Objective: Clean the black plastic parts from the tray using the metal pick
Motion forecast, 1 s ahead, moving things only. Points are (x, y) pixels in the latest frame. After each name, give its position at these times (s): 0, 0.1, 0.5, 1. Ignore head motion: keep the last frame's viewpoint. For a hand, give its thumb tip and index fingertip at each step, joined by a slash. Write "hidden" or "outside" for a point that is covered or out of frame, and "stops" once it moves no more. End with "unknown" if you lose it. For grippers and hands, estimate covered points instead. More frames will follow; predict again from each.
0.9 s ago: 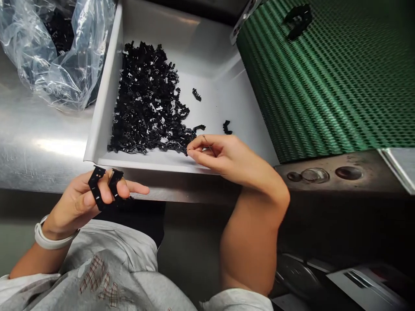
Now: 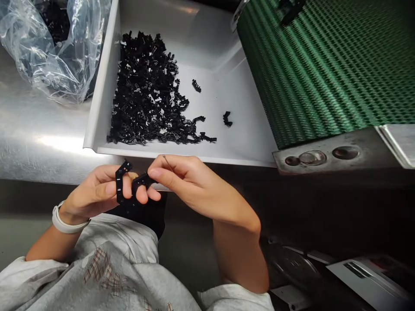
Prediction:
bunch of black C-shaped plastic parts: (130, 183) (128, 183) (134, 181) (141, 188)
thin metal pick: hidden (165, 184) (252, 198) (143, 203)
left hand: (115, 184)/(123, 201) (114, 180)/(117, 197) (124, 179)/(129, 195) (143, 190)/(151, 202)
right hand: (142, 166)/(151, 184) (164, 152)/(153, 166) (236, 190)/(202, 188) (160, 199)/(138, 197)

